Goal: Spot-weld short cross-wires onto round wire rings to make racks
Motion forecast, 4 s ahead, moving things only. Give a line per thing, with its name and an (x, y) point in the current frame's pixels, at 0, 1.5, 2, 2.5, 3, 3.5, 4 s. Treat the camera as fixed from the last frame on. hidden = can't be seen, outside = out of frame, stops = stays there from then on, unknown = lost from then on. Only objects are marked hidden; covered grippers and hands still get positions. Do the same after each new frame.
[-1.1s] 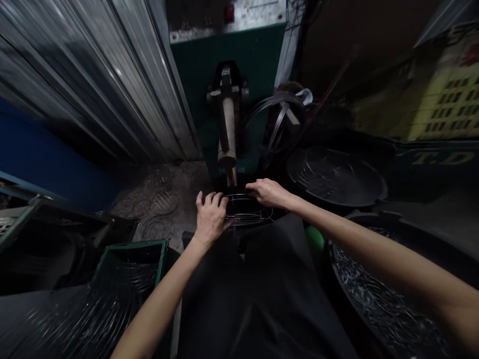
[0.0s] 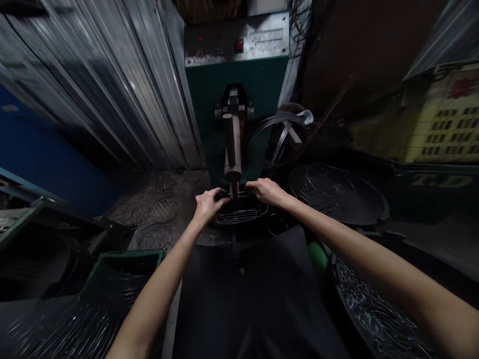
round wire rack with cross-wires: (239, 208) hidden (175, 214) (163, 209) stops

